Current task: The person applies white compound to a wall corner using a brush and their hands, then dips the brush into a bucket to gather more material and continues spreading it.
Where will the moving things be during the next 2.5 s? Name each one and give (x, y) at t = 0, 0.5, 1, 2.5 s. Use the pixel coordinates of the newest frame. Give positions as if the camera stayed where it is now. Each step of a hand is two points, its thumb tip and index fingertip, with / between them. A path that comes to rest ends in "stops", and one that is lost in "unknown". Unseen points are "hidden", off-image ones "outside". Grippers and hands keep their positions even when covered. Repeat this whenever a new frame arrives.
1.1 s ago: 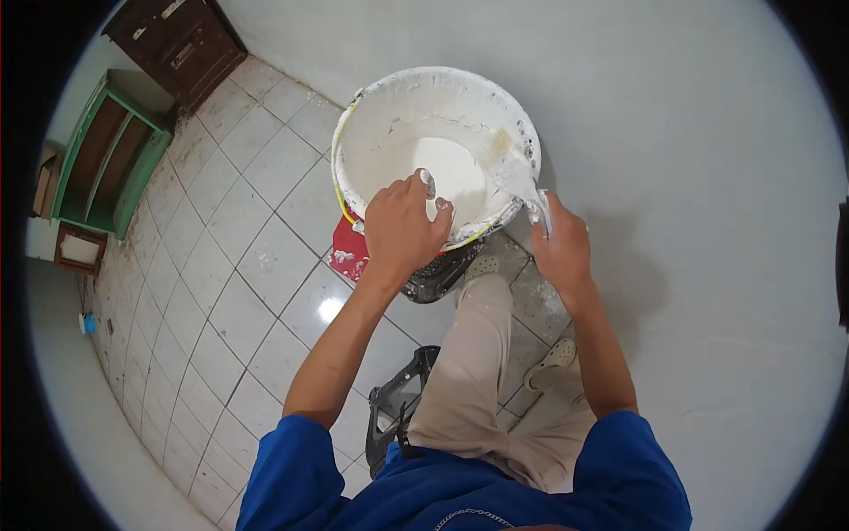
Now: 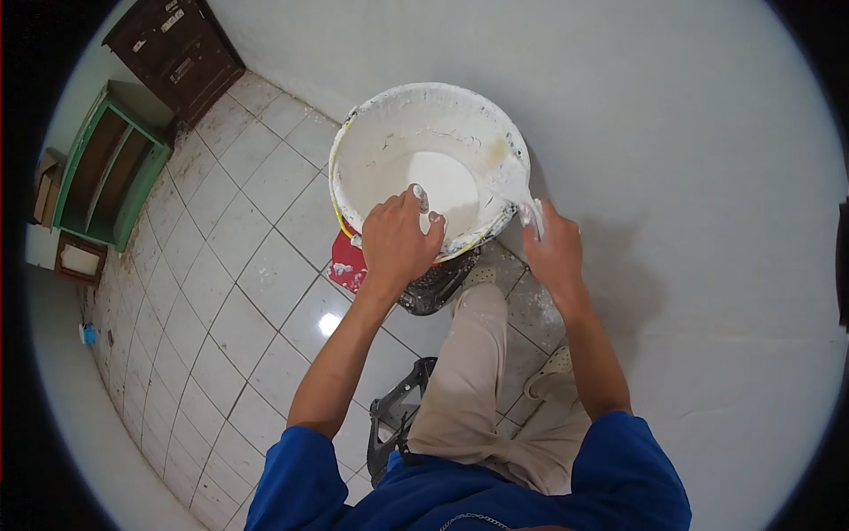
white paint brush: (515, 187) (531, 194) (592, 305) (565, 311)
left hand: (435, 219)/(416, 199) (436, 217)/(419, 204) (478, 213)/(474, 197) (595, 329)/(591, 315)
right hand: (532, 219)/(537, 210) (552, 207)/(530, 222) (590, 325)/(583, 320) (561, 317)/(556, 321)

